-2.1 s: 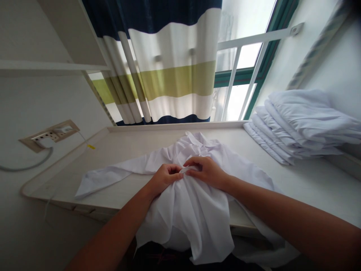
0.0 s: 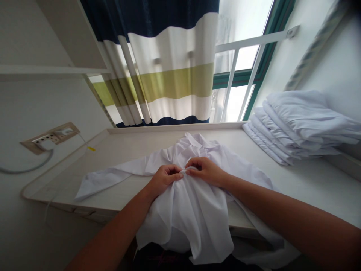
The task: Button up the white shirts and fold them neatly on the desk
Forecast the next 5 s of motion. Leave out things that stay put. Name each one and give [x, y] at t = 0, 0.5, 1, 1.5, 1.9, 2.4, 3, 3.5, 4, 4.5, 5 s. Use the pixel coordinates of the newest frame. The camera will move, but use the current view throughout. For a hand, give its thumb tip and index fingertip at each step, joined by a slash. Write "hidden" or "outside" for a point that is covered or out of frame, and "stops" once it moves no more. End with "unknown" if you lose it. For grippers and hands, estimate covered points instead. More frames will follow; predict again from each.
white long-sleeved shirt: [186, 186] [187, 186] [187, 189] [188, 191] [184, 181] [194, 182] [198, 218] [199, 211] [182, 233] [181, 249] outside
left hand: [184, 176]/[184, 175] [185, 178]/[185, 178] [187, 184]/[187, 182] [189, 185]/[187, 186] [164, 158]/[163, 157] [121, 166]/[121, 168] [115, 180]/[121, 178] [172, 162]/[170, 169] [155, 161]/[161, 162] [153, 177]/[156, 180] [136, 202]/[153, 195]
right hand: [187, 172]/[186, 172] [188, 174]/[186, 173] [190, 181]/[190, 179] [189, 189]/[191, 184] [193, 163]/[193, 162] [252, 167]/[254, 169] [254, 176]/[251, 169] [224, 173]/[225, 171] [201, 194]/[196, 179] [199, 164]/[203, 165] [207, 172]/[218, 179]

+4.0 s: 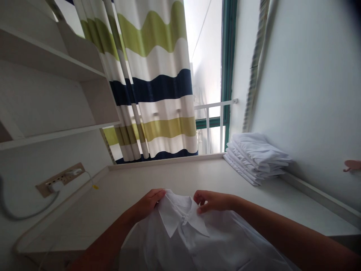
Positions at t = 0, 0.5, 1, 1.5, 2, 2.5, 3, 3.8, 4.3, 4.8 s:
white long-sleeved shirt: [189, 247] [190, 245] [188, 250] [190, 255] [191, 258] [180, 220] [180, 208] [183, 204] stops
left hand: [164, 190]/[166, 192] [165, 201]/[166, 206] [162, 213]/[167, 214] [155, 210]/[158, 206] [142, 213]/[139, 226] [150, 162]/[141, 167] [161, 176]/[160, 175] [183, 181]/[178, 186] [183, 185]/[179, 186] [181, 183]/[177, 184]
right hand: [199, 215]/[194, 205] [194, 188]/[197, 189] [198, 191]/[206, 196] [195, 191]/[205, 197] [204, 190]/[217, 195] [194, 147]/[202, 152] [189, 170]/[192, 168] stops

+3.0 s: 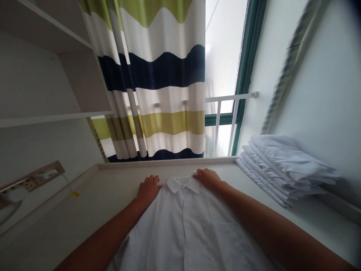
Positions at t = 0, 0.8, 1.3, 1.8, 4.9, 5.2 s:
white long-sleeved shirt: [185, 233] [190, 231] [190, 234] [189, 233] [196, 238] [196, 238]
left hand: [161, 184]/[160, 182] [189, 193]/[182, 199] [189, 198]/[184, 198] [186, 195]/[181, 196] [195, 192]/[196, 181] [194, 196]/[196, 183]

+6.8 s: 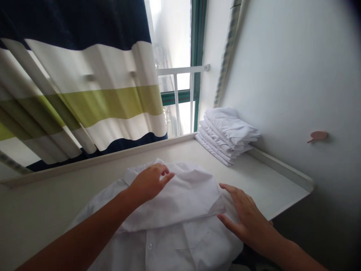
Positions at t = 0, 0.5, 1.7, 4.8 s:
white long-sleeved shirt: [161, 226] [180, 218] [181, 216] [159, 262]
left hand: [174, 173]/[169, 178] [208, 166]/[194, 168] [211, 158]/[210, 157] unknown
right hand: [219, 212]/[220, 186] [230, 207]/[219, 188] [231, 205]/[222, 188] outside/[92, 264]

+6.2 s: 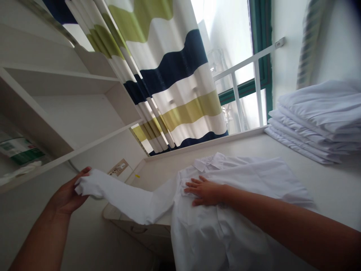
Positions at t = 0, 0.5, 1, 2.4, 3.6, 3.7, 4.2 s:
white long-sleeved shirt: [223, 215] [223, 209] [231, 207] [226, 211] [225, 212] stops
left hand: [90, 174]/[95, 170] [147, 125]/[147, 123] [218, 124]/[217, 122] [175, 195]/[173, 193] [172, 201]/[170, 203] [175, 203]/[170, 204] [192, 186]/[189, 176]
right hand: [193, 207]/[183, 191] [193, 206]/[183, 189] [236, 162]/[225, 147] [265, 168]/[277, 168] [285, 173]/[278, 168] [283, 172]/[277, 168] [242, 182]/[239, 167]

